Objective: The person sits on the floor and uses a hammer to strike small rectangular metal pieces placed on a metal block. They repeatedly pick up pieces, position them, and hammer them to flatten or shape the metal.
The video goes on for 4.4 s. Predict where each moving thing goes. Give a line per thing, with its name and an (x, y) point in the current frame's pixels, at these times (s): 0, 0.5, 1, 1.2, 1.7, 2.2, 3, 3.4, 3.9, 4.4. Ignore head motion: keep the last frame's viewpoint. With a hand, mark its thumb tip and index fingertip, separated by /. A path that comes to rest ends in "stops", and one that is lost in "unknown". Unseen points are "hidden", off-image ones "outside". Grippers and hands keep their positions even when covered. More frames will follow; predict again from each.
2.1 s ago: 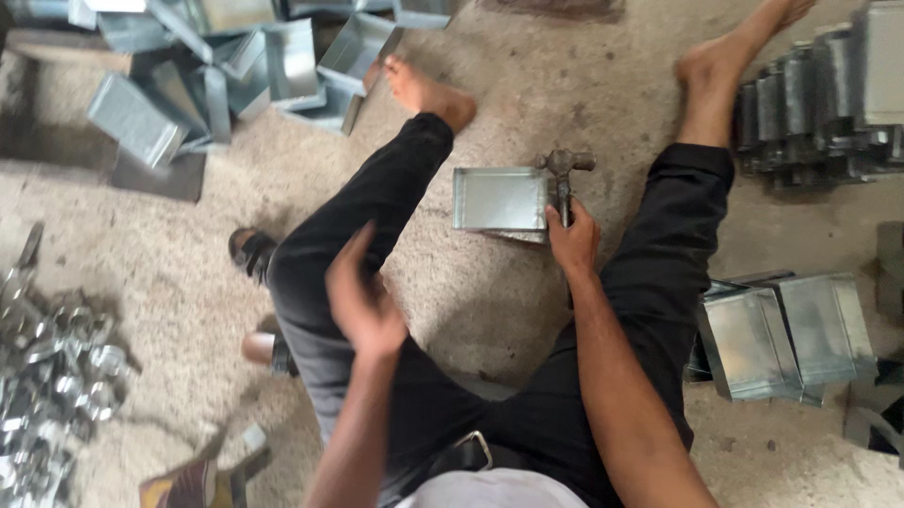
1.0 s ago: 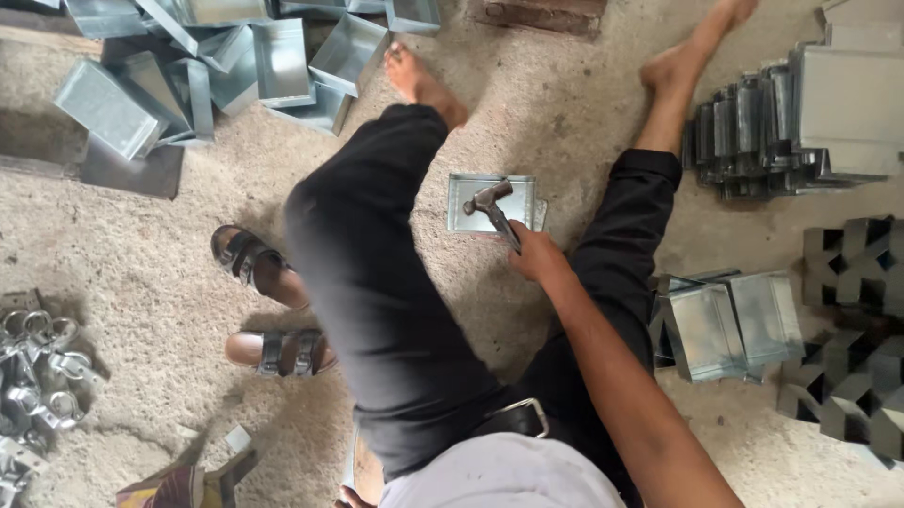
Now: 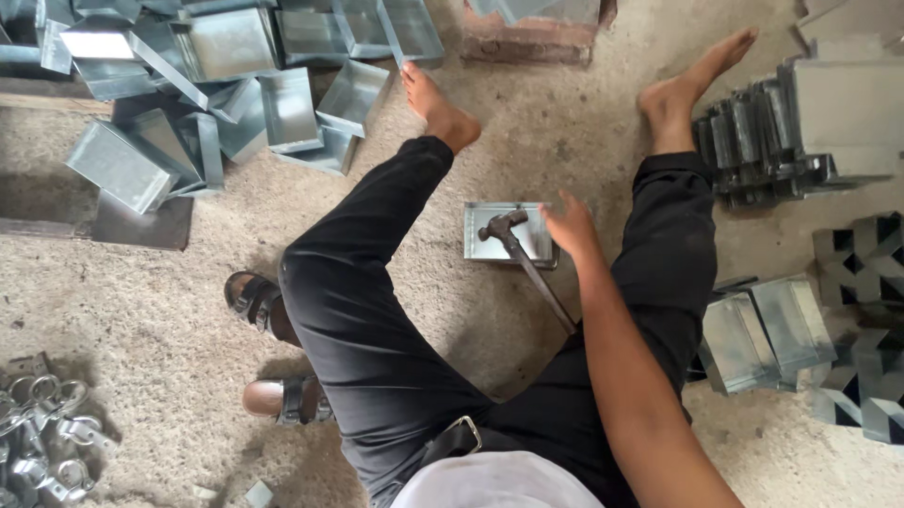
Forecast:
ball-peen hammer: (523, 258) (523, 258) (523, 258) (523, 258) (523, 258) (523, 258) (588, 254) (569, 245) (579, 236) (584, 251)
galvanized metal tray: (508, 231) (490, 221) (505, 222) (507, 225) (508, 229) (508, 228) (508, 247) (499, 249) (499, 255) (503, 258)
flat metal anvil block: (549, 254) (526, 228) (540, 246) (536, 253) (518, 229) (544, 237) stops
left hand: (416, 63)/(414, 72) (409, 59)/(400, 64) (374, 175)/(351, 165) (454, 200)/(441, 203) (471, 208)/(474, 213) (462, 193)/(446, 183) (515, 227)/(512, 216) (503, 226)/(519, 213) stops
right hand: (540, 207)/(565, 191) (533, 218)/(542, 207) (533, 216)/(549, 209) (535, 228)/(553, 212) (536, 229)/(548, 217) (533, 234)/(556, 204) (575, 264)/(578, 252) (556, 246)/(568, 243) (563, 245)/(573, 238) (567, 246)/(583, 234)

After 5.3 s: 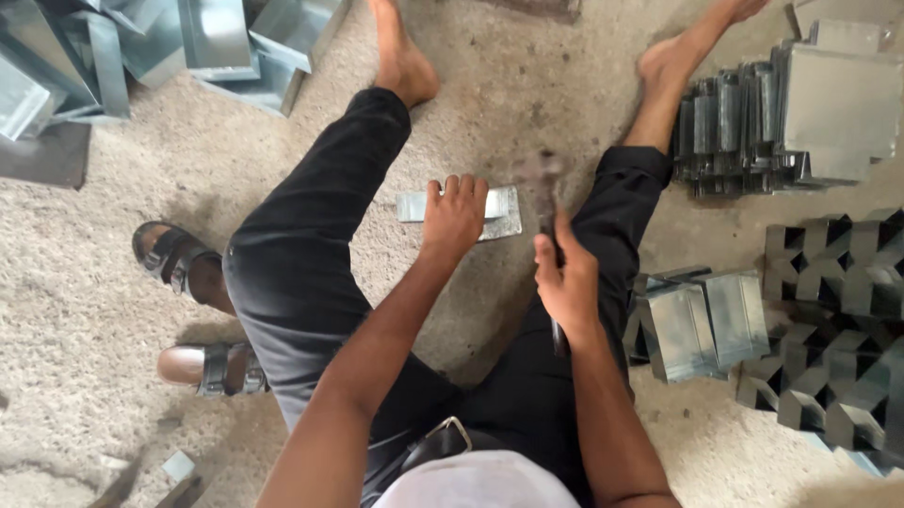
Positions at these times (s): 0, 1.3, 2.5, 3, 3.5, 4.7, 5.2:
ball-peen hammer: (548, 226) (530, 244) (508, 246) stops
galvanized metal tray: (452, 206) (456, 221) (440, 224) (436, 227) (437, 230) (432, 226) (431, 220)
left hand: (475, 197)/(475, 190) (454, 197)/(469, 176) (449, 200)/(457, 187) (447, 202)/(454, 189) stops
right hand: (537, 241)/(553, 209) (512, 266)/(524, 226) (606, 317)/(605, 314) (590, 271)/(589, 269) (570, 314)/(569, 309) (573, 301)/(572, 294) (704, 319)/(738, 312)

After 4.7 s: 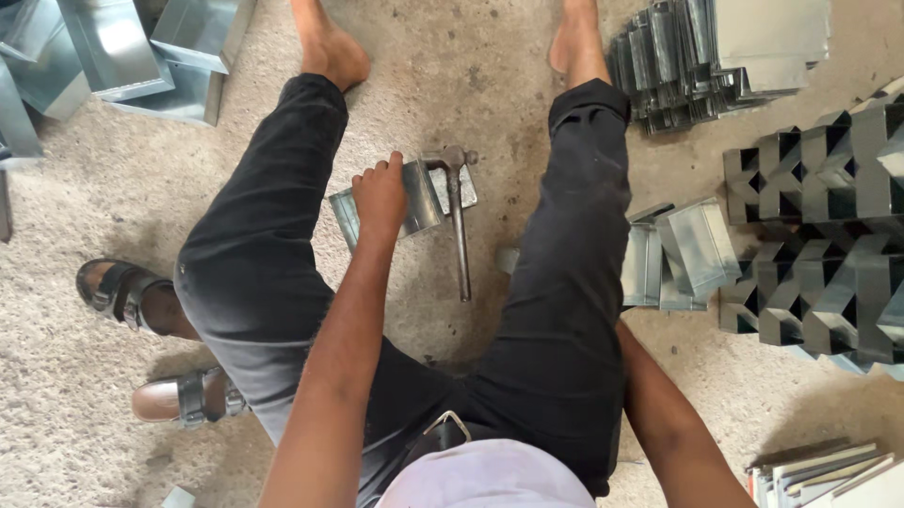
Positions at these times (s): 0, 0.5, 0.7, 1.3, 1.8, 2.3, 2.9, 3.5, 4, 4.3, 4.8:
galvanized metal tray: (698, 247) (698, 247) (694, 227) (363, 302) (97, 400) hidden hidden hidden hidden hidden hidden
left hand: (392, 180)/(396, 156) (391, 180)/(397, 160) (401, 181)/(411, 161) (315, 362)/(307, 276) (115, 428)/(51, 416) (279, 361)/(268, 347) (271, 376)/(250, 359) (262, 360)/(244, 350) (260, 355)/(244, 350) (264, 354)/(249, 352) (260, 362)/(248, 365)
right hand: (546, 254)/(544, 247) (672, 247)/(704, 234) (676, 239)/(684, 246) (412, 299)/(407, 288) (407, 188)/(390, 170) (453, 189)/(442, 179) (457, 186)/(449, 176) (471, 185)/(463, 172) (472, 182)/(468, 167) (467, 162)/(460, 141) (474, 176)/(466, 161)

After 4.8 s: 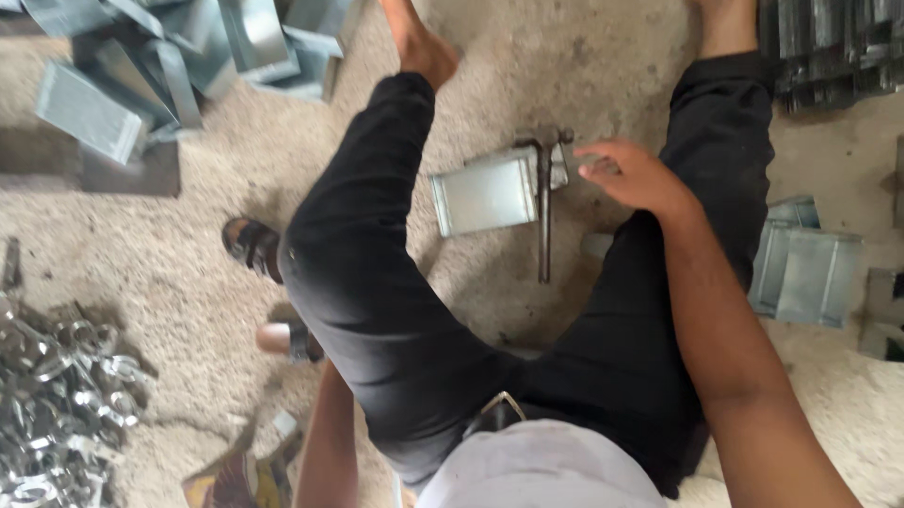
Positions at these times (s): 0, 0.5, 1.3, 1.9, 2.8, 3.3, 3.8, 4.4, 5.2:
ball-peen hammer: (545, 198) (545, 198) (563, 184) (571, 204) (571, 200) (579, 211) (475, 221) (471, 222) (547, 211)
galvanized metal tray: (483, 196) (483, 196) (496, 185) (486, 188) (489, 192) (534, 152) (540, 156) (542, 142) (494, 185)
left hand: (364, 329)/(353, 330) (332, 327)/(326, 332) (499, 166)/(507, 152) (509, 185)/(507, 162) (513, 185)/(510, 165) (503, 180)/(494, 148) (514, 180)/(507, 159) (515, 181)/(508, 164) (511, 170)/(510, 160)
right hand: (584, 174)/(577, 158) (589, 178)/(585, 162) (551, 179)/(556, 183) (572, 197)/(596, 151) (571, 190)/(584, 158) (588, 191)/(622, 151) (517, 217)/(536, 159) (511, 211)/(516, 161) (564, 192)/(577, 155)

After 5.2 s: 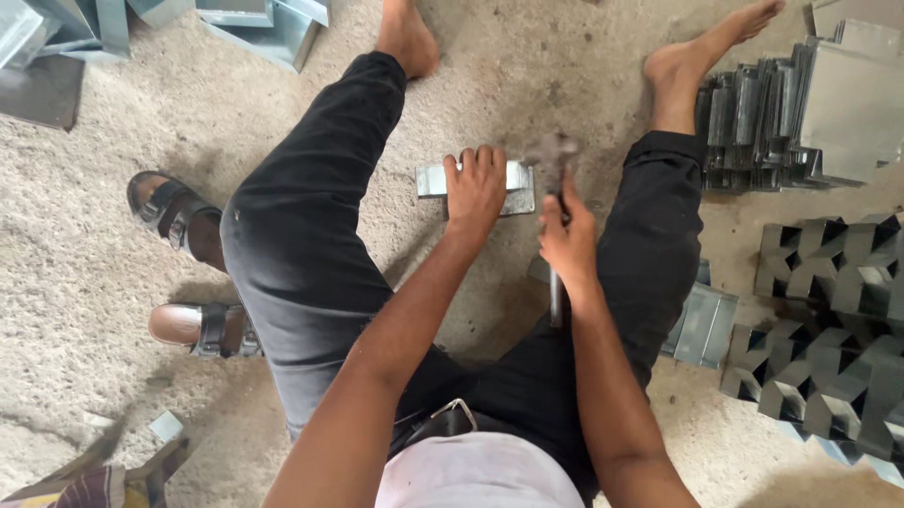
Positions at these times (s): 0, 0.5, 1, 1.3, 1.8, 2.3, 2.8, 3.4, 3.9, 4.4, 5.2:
ball-peen hammer: (554, 212) (565, 203) (585, 228) (571, 209) (523, 197) (548, 234) (544, 209) (631, 209) (575, 267) (519, 233) (565, 224)
galvanized metal tray: (473, 179) (472, 179) (495, 152) (522, 150) (525, 155) (469, 185) (460, 149) (462, 166) (525, 152) (509, 155) (446, 141)
left hand: (490, 168)/(491, 158) (490, 161)/(491, 158) (490, 170)/(489, 141) (483, 166)/(484, 145) (489, 180)/(488, 155) (458, 162)/(452, 122) (480, 188)/(486, 178) (493, 142)/(480, 158) (488, 136)/(484, 160) (463, 152)/(469, 171) (481, 151)/(474, 152)
right hand: (550, 198)/(564, 167) (554, 198)/(571, 165) (576, 217)/(612, 179) (561, 222)/(602, 174) (511, 208)/(523, 170) (537, 214)/(555, 190) (537, 205)/(553, 180) (618, 218)/(656, 197) (557, 248)/(587, 217) (513, 257)/(532, 228) (548, 224)/(570, 193)

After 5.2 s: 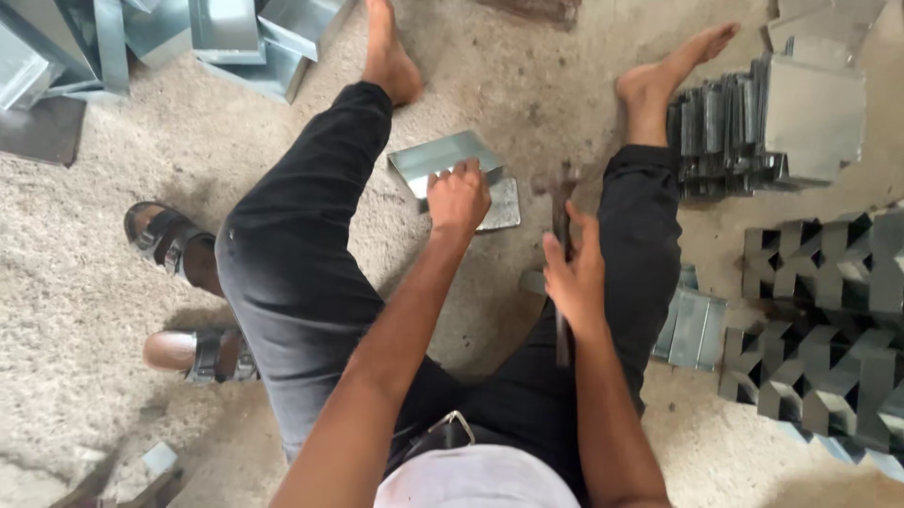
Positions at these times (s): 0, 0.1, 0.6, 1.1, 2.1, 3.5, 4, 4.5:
ball-peen hammer: (561, 240) (554, 227) (542, 245) (546, 240) (534, 227) (578, 195) (540, 251) (529, 214)
galvanized metal tray: (445, 165) (443, 166) (446, 154) (455, 217) (461, 224) (468, 181) (458, 180) (506, 172)
left hand: (478, 174)/(472, 175) (478, 189)/(476, 184) (482, 203)/(493, 163) (475, 192)/(486, 175) (468, 196)/(495, 186) (490, 175)/(491, 165) (472, 170)/(475, 157) (477, 191)/(478, 169)
right hand: (545, 239)/(565, 210) (539, 224)/(559, 197) (527, 235)/(542, 210) (531, 232)/(547, 207) (525, 233)/(533, 206) (568, 209)/(588, 184) (525, 242)/(541, 220) (514, 231)/(535, 200)

